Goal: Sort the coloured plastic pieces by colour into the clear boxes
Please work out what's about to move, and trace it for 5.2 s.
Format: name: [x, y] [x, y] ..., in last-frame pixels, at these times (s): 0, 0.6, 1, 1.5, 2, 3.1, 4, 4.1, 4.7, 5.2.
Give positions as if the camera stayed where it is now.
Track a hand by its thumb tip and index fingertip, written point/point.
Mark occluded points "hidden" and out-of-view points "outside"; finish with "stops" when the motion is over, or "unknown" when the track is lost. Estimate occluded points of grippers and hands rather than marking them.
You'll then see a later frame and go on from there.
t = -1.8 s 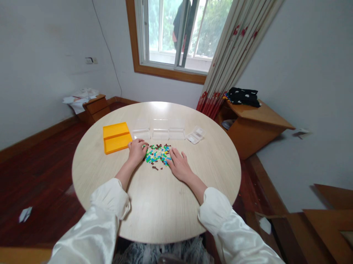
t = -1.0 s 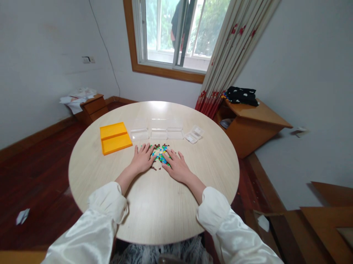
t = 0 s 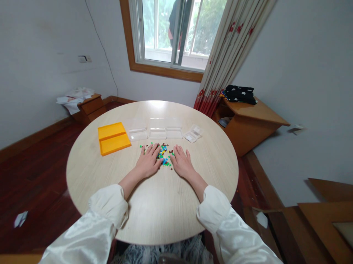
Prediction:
left hand: [163, 159]/[162, 148] [161, 158]/[160, 148] [158, 154]/[158, 146] [159, 155]/[159, 153] [159, 155]/[158, 149] [158, 152]/[155, 143] [148, 148]/[150, 142] [145, 147]/[147, 142] [154, 149]/[150, 141] [150, 147]/[151, 143]
right hand: [171, 155]/[173, 147] [164, 160]/[166, 149] unknown

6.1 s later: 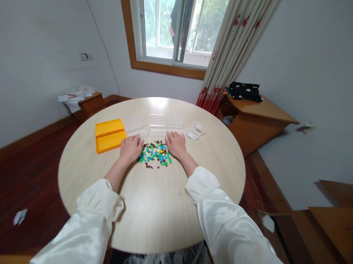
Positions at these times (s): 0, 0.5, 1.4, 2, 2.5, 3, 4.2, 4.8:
left hand: [142, 140]/[139, 135] [141, 140]/[139, 136] [186, 169]/[187, 168] [152, 138]/[149, 144] [140, 179]/[139, 152] [141, 187]/[138, 163] [151, 140]/[151, 143] [148, 144]/[150, 141]
right hand: [166, 138]/[167, 133] [165, 140]/[165, 134] [191, 140]/[190, 139] [171, 142]/[168, 144] [177, 172]/[178, 151] unknown

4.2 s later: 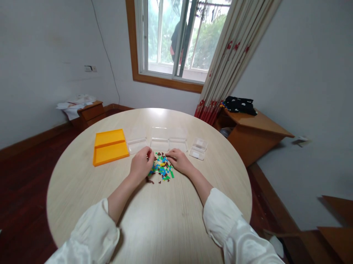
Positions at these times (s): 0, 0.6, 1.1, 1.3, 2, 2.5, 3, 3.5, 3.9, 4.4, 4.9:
small brown plastic piece: [165, 154] [170, 154] [173, 149] [173, 150] [178, 142] [170, 145] stops
tiny brown plastic piece: hidden hidden hidden hidden hidden hidden hidden [168, 155] [169, 154] [168, 155] [176, 146]
left hand: [153, 153]/[153, 156] [149, 156]/[151, 153] [149, 158]/[152, 155] [149, 158]/[151, 157] [148, 158]/[153, 156] [148, 158]/[153, 159] [149, 158]/[151, 159] [148, 158]/[151, 159] [150, 159]/[152, 160] [150, 157]/[152, 157] [151, 156]/[153, 156]
right hand: [167, 158]/[164, 157] [171, 155]/[168, 155] [174, 152]/[170, 151] [174, 153]/[171, 152] [178, 149]/[175, 142] [176, 152]/[170, 149] [168, 160]/[161, 160] [173, 157]/[166, 156] [172, 156]/[168, 156] [170, 156]/[167, 158] [178, 149]/[173, 147]

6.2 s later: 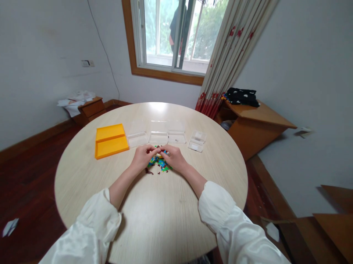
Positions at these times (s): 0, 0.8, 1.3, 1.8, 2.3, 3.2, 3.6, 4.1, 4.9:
long brown plastic piece: [161, 149] [173, 140] [178, 137] stops
left hand: [160, 149]/[159, 152] [151, 150]/[154, 150] [155, 151]/[158, 146] [156, 150]/[156, 148] [151, 151]/[155, 151] [150, 152]/[152, 153] [151, 151]/[153, 151] [155, 148]/[157, 149] [152, 145]/[153, 145]
right hand: [160, 151]/[156, 150] [175, 142]/[170, 139] [166, 151]/[158, 149] [168, 149]/[163, 150] [168, 151]/[163, 151] [169, 147]/[166, 147] [178, 138]/[175, 133] [170, 144]/[165, 139] [166, 145]/[164, 147]

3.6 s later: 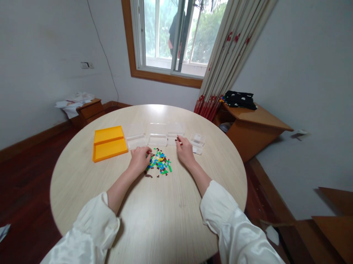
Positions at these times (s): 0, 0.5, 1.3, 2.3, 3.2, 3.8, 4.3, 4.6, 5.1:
left hand: [149, 154]/[152, 154] [154, 152]/[155, 152] [151, 148]/[152, 148] [142, 153]/[143, 154] [144, 153]/[146, 155] [146, 154]/[147, 155] [152, 154]/[156, 153] [154, 157]/[157, 157] [152, 156]/[154, 157]
right hand: [177, 141]/[174, 136] [169, 147]/[164, 142] [165, 149]/[163, 150] [171, 145]/[169, 145] [164, 151]/[163, 150] [159, 157]/[158, 156] [159, 155]/[158, 154] [163, 151]/[161, 151] [163, 151]/[161, 151]

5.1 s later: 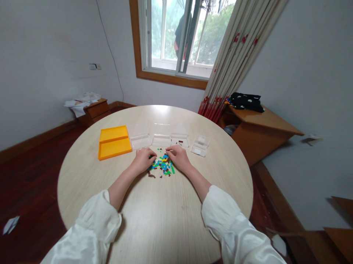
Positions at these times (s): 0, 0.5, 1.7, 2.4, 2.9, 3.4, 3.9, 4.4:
left hand: [155, 156]/[157, 158] [153, 154]/[155, 157] [153, 148]/[154, 148] [155, 147]/[155, 148] [159, 149]/[155, 149] [161, 150]/[158, 149] stops
right hand: [167, 151]/[165, 151] [166, 153]/[166, 153] [166, 151]/[164, 153] [165, 151]/[163, 152] [165, 152]/[161, 152] [164, 153]/[159, 153] stops

